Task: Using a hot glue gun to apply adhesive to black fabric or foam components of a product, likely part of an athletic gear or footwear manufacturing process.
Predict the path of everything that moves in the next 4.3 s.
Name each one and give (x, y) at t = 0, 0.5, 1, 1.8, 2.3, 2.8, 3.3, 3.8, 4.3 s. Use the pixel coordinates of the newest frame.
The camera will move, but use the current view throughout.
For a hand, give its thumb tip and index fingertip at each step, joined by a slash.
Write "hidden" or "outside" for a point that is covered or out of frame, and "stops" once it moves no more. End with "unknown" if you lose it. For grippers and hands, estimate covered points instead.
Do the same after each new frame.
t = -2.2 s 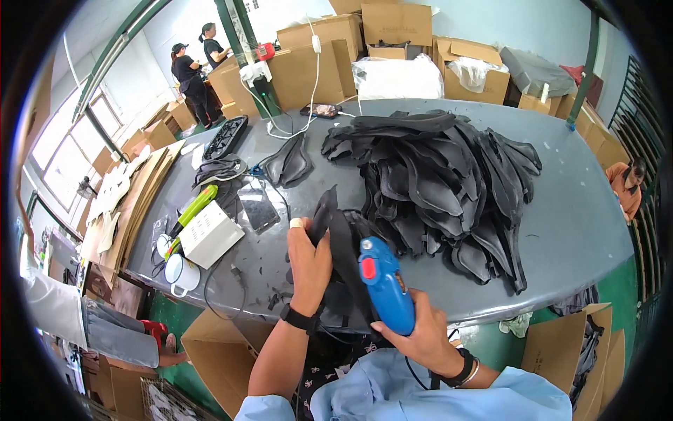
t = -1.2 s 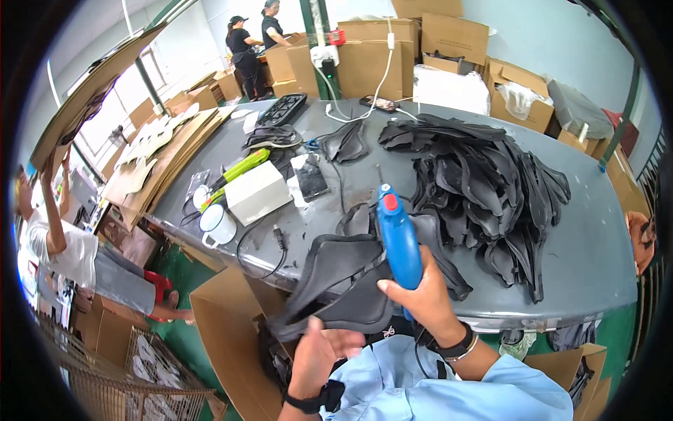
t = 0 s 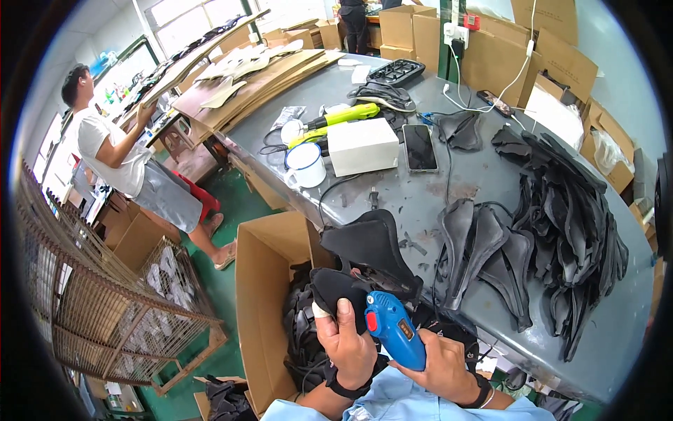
blue electric tool with red button: (396, 329) (394, 319) (446, 256) (392, 328) (392, 329) (398, 328) (397, 331) (395, 335) (396, 343)
black forked foam pad: (365, 263) (380, 260) (392, 321) (292, 328) (292, 333) (284, 317) (281, 324) (275, 278) (312, 307)
left hand: (344, 302)/(323, 276) (356, 303)/(351, 275) (370, 328)/(365, 311) (280, 318)/(301, 270) (293, 317)/(310, 281) (332, 295)/(332, 281) (337, 299)/(329, 276) (354, 305)/(357, 281) (383, 310)/(387, 291)
right hand: (389, 367)/(418, 332) (386, 361)/(417, 321) (421, 311)/(446, 272) (383, 375)/(412, 332) (385, 371)/(414, 331) (397, 366)/(419, 333) (394, 373)/(416, 335) (404, 367)/(419, 337) (394, 388)/(413, 346)

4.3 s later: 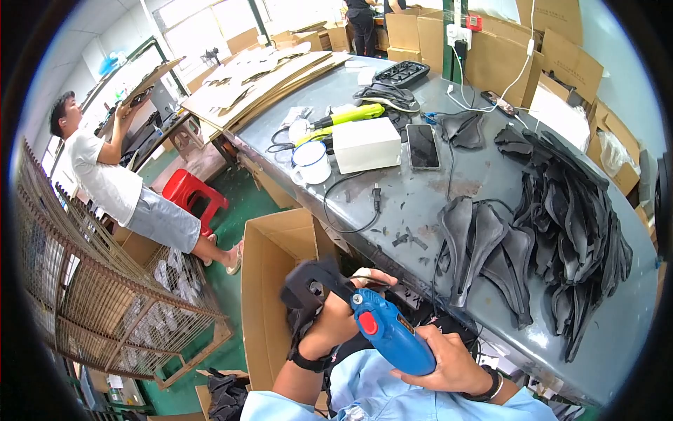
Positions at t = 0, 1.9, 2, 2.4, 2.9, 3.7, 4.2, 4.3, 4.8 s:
blue electric tool with red button: (393, 333) (405, 328) (404, 329) (395, 336) (396, 326) (395, 322) (393, 324) (392, 327) (408, 304)
black forked foam pad: (312, 295) (269, 320) (267, 318) (260, 294) (294, 277) (321, 309) (319, 316) (323, 311) (348, 343)
left hand: (382, 300)/(387, 281) (344, 303)/(350, 287) (343, 303)/(349, 288) (354, 309)/(361, 296) (349, 298)/(355, 273) (330, 287)/(317, 264) (344, 292)/(342, 268) (352, 298)/(351, 273) (384, 345)/(397, 315)
right hand: (391, 379)/(411, 336) (411, 363)/(425, 330) (411, 364)/(424, 331) (413, 367)/(420, 336) (403, 363)/(417, 331) (394, 365)/(415, 329) (406, 357)/(416, 327) (405, 360)/(415, 329) (401, 352)/(424, 314)

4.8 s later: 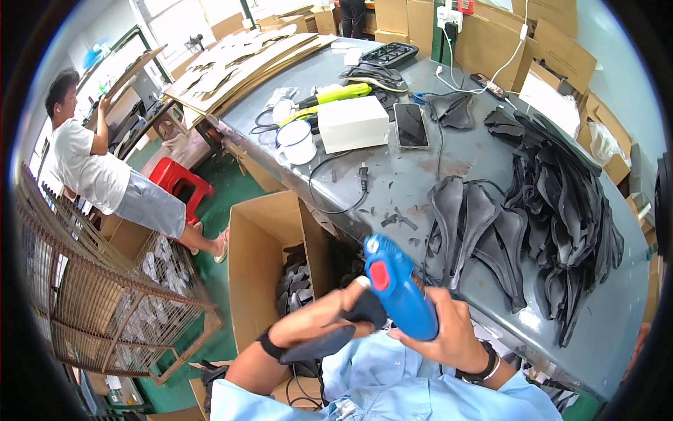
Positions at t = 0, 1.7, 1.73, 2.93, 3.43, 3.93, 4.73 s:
blue electric tool with red button: (400, 287) (387, 306) (387, 307) (414, 296) (418, 300) (487, 271) (503, 267)
black forked foam pad: (339, 329) (264, 268) (265, 268) hidden hidden hidden hidden
black forked foam pad: (463, 221) (463, 221) (463, 221) (463, 221) (463, 221) (440, 222) (460, 282)
left hand: (376, 331)/(388, 299) (302, 281)/(306, 261) (306, 282)/(309, 262) (260, 275)/(266, 275) (379, 211)/(386, 212) (430, 234)/(434, 230) (396, 256)/(444, 269)
right hand: (394, 338)/(417, 297) (402, 337)/(411, 309) (401, 338)/(411, 310) (407, 332)/(428, 302) (412, 331)/(434, 305) (457, 303)/(481, 287) (481, 300)/(501, 271)

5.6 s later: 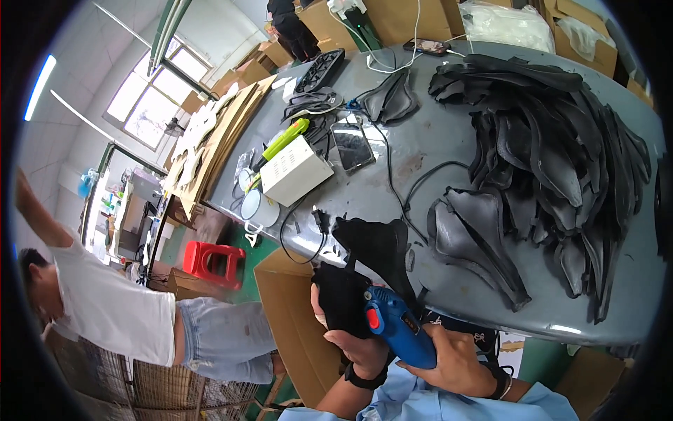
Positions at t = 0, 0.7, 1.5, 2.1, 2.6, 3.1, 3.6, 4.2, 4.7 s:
blue electric tool with red button: (401, 327) (400, 267) (368, 321) (361, 339) (371, 333) (368, 338) (371, 339) (363, 347) (354, 317)
black forked foam pad: (363, 274) (363, 326) (263, 347) (259, 357) (241, 343) (247, 350) (238, 326) (293, 321) (303, 323)
left hand: (319, 335)/(334, 283) (329, 317)/(338, 301) (262, 339)/(275, 298) (258, 350)/(267, 308) (276, 319)/(277, 297) (281, 320)/(270, 300) (306, 320)/(303, 305) (352, 318)/(346, 299) (357, 359)/(364, 324)
right hand: (398, 369)/(425, 330) (393, 330)/(424, 281) (365, 363)/(386, 323) (367, 375)/(381, 341) (383, 365)/(393, 335) (376, 373)/(389, 341) (386, 369)/(391, 342) (370, 386)/(381, 350) (361, 361)/(369, 325)

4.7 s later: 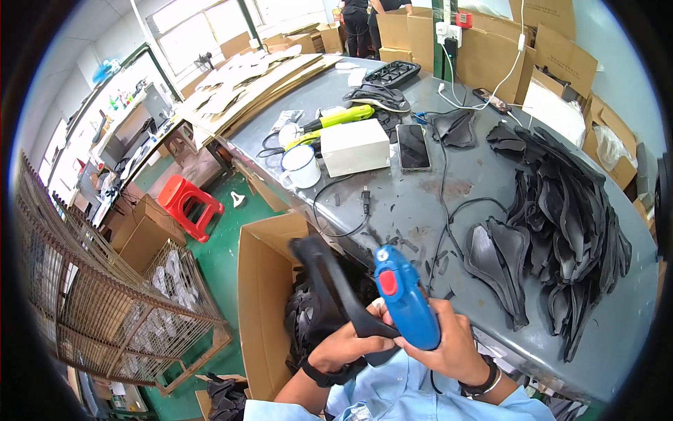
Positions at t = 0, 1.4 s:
blue electric tool with red button: (406, 298) (407, 325)
black forked foam pad: (336, 295) (273, 309)
left hand: (390, 343)/(400, 310) (340, 294)/(349, 282)
right hand: (396, 345)/(421, 307) (415, 356)/(427, 326)

